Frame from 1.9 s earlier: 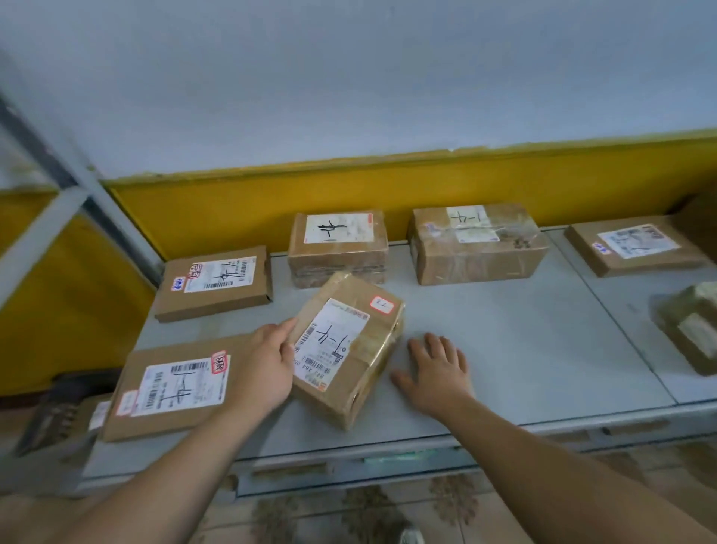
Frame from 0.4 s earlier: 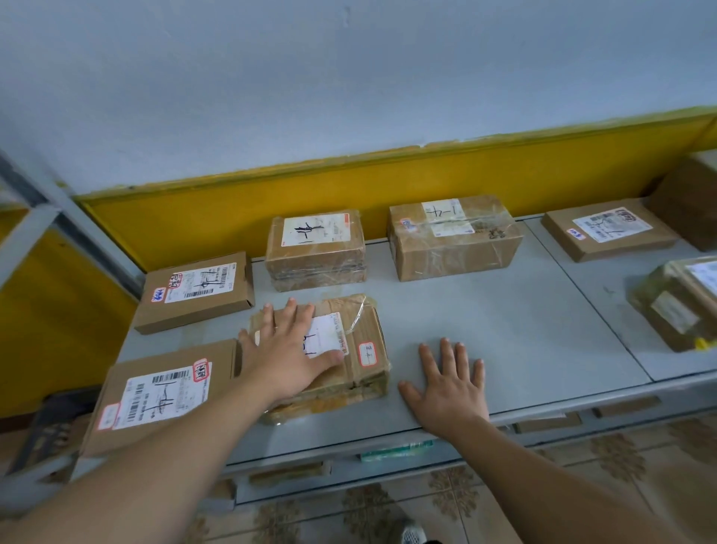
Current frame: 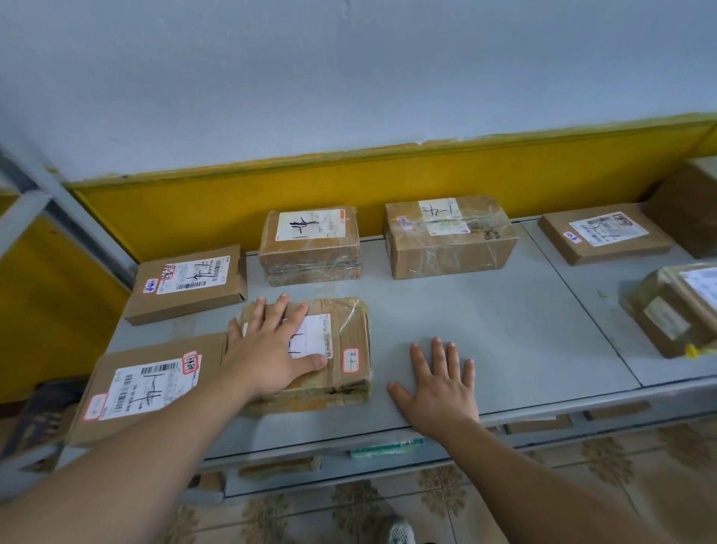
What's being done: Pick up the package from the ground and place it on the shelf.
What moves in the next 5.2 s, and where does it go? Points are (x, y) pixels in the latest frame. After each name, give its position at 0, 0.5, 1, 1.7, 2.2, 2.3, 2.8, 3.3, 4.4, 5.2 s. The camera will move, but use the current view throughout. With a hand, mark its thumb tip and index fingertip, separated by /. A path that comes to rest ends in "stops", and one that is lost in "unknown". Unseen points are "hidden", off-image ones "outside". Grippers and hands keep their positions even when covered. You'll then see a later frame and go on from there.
large cardboard box with green print: hidden hidden hidden (92, 435) (92, 435) (92, 435) (92, 435) (92, 435) (97, 431) (48, 410)
left hand: (327, 355)/(305, 298) (326, 357)/(304, 302) (279, 359)/(276, 314) outside outside outside outside outside (67, 461)/(60, 438) (9, 432)/(10, 409)
right hand: (392, 378)/(417, 339) (393, 377)/(416, 339) (395, 306)/(421, 292) outside outside outside outside outside (121, 414)/(136, 410) (71, 391)/(100, 369)

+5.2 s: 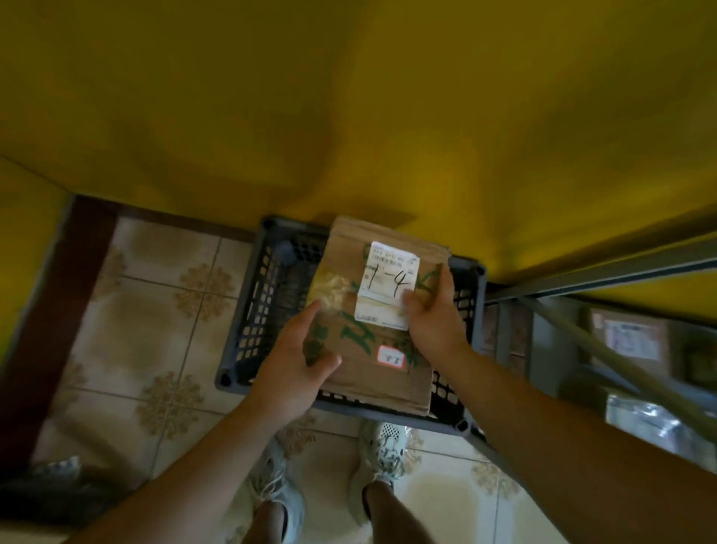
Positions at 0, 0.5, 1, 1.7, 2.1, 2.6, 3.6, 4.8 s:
large cardboard box with green print: (375, 314) (406, 509) hidden hidden hidden hidden hidden hidden
right hand: (405, 288)/(440, 259) (580, 337)/(686, 205) unknown

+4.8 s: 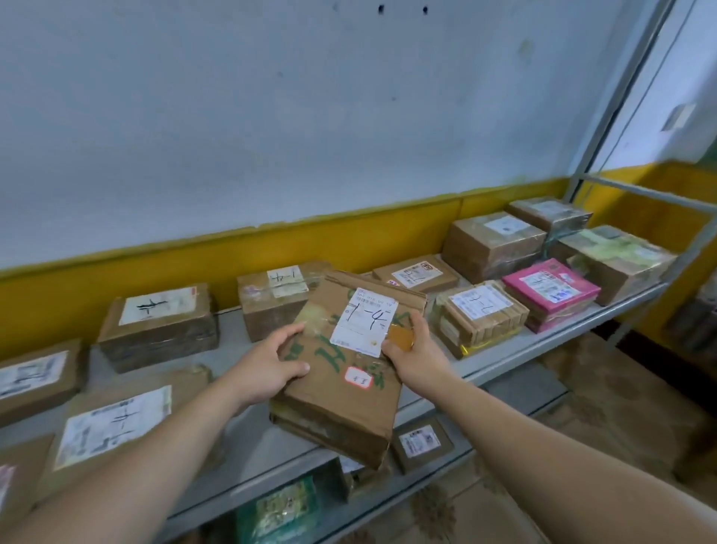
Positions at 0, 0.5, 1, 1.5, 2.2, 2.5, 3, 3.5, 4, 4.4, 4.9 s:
large cardboard box with green print: (345, 361) (332, 371) (334, 367) (322, 362) (316, 364) (316, 360) (341, 339) stops
small flat cardboard mailer with blue and red stickers: (36, 381) (36, 381) (36, 381) (36, 381) (36, 381) (36, 381) (36, 381) (36, 381) (36, 381) (15, 390) (19, 395)
left hand: (309, 361)/(306, 322) (302, 352)/(298, 324) (356, 348)/(296, 326) (327, 348)/(287, 326) (318, 342)/(282, 317) (316, 348)/(282, 320) (160, 423)/(142, 382) outside outside outside outside
right hand: (381, 337)/(409, 309) (366, 312)/(375, 288) (360, 312)/(358, 291) (367, 316)/(365, 297) (347, 312)/(349, 286) (347, 312)/(350, 287) (226, 345)/(247, 316) (37, 401)/(79, 359) (4, 376)/(39, 352) (24, 374)/(64, 349) (35, 383)/(69, 354)

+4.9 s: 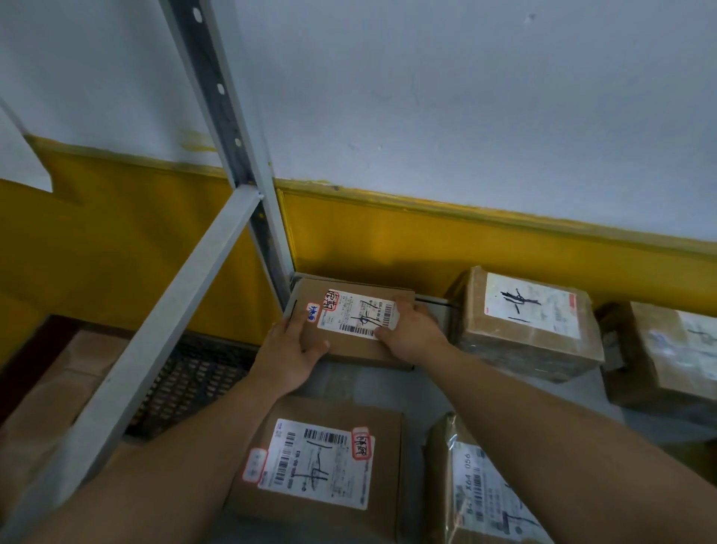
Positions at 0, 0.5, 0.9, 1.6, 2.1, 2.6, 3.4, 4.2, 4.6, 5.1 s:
tape-wrapped cardboard box with barcode label: (482, 488) (482, 488) (482, 488) (482, 488) (482, 488) (482, 488) (520, 500) (514, 510) (523, 515) (512, 508)
wide flat cardboard mailer with red stickers: (319, 469) (319, 469) (319, 469) (319, 469) (322, 464) (317, 472) (304, 460) stops
left hand: (327, 340)/(306, 306) (326, 347)/(302, 309) (323, 344)/(301, 307) (304, 429)/(282, 375) (291, 468)/(276, 416) (287, 463)/(273, 412) outside/(473, 455) outside/(466, 465) (497, 502)/(466, 424) (504, 364)/(485, 315)
right hand: (376, 326)/(398, 299) (373, 330)/(399, 297) (377, 335)/(400, 305) (363, 377)/(374, 339) (344, 445)/(371, 398) (333, 441)/(366, 385) (581, 509)/(604, 448) (568, 519)/(590, 449) (561, 470)/(588, 415) (560, 322)/(582, 295)

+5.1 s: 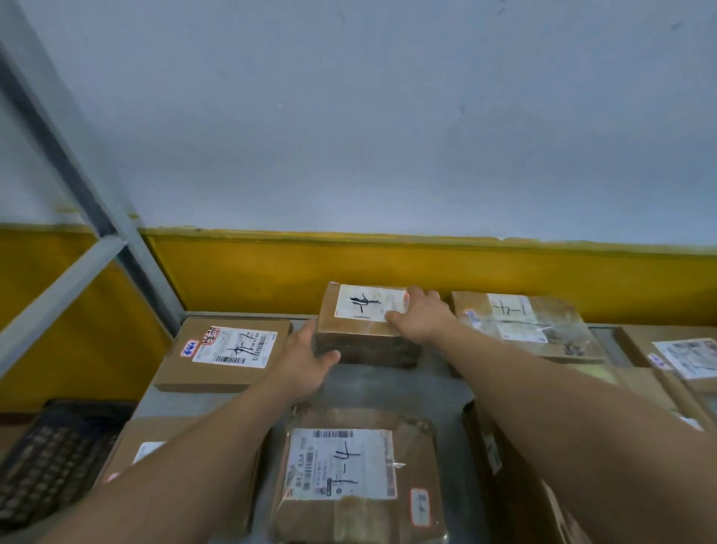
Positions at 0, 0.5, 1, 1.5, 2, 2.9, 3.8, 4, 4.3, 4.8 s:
large cardboard box with green print: (583, 449) (583, 449) (583, 449) (583, 449) (583, 449) (583, 449) (603, 478) (608, 478) (609, 475) (617, 472)
small taped cardboard box with white label: (367, 321) (363, 331) (358, 346) stops
left hand: (341, 351)/(327, 315) (335, 334)/(322, 312) (331, 351)/(316, 320) (331, 403)/(308, 352) (329, 485)/(300, 423) (536, 461)/(490, 392) (580, 474)/(519, 402) (577, 469)/(517, 397) (578, 441)/(519, 377) (580, 382)/(528, 342)
right hand: (387, 311)/(410, 290) (373, 317)/(400, 287) (368, 335)/(398, 300) (368, 346)/(399, 301) (372, 431)/(397, 403) (564, 382)/(576, 353) (614, 404)/(614, 359) (613, 402)/(615, 360) (604, 386)/(604, 354) (549, 314)/(550, 300)

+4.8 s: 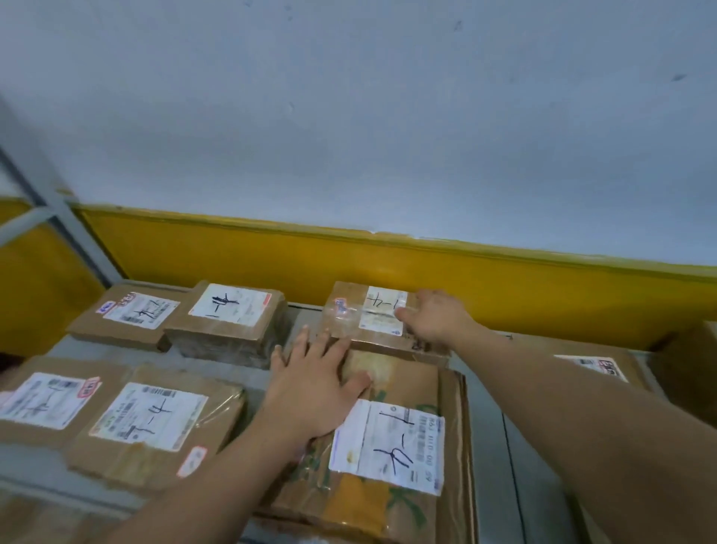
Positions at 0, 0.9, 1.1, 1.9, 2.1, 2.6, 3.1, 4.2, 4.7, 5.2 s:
small ribbed cardboard box with yellow tape: outside outside outside outside outside (700, 542) outside outside stops
left hand: (368, 366)/(349, 327) (369, 366)/(348, 334) (367, 366)/(347, 334) (528, 519)/(508, 441) outside/(580, 487) outside/(622, 472) outside/(601, 476) (682, 518)/(629, 446) (677, 518)/(623, 444) (685, 516)/(624, 443)
right hand: (397, 307)/(418, 297) (377, 316)/(396, 291) (378, 315)/(396, 291) (646, 475)/(678, 448) outside (707, 527)/outside outside (580, 372)/(583, 336) (569, 385)/(567, 350) (684, 436)/(662, 406)

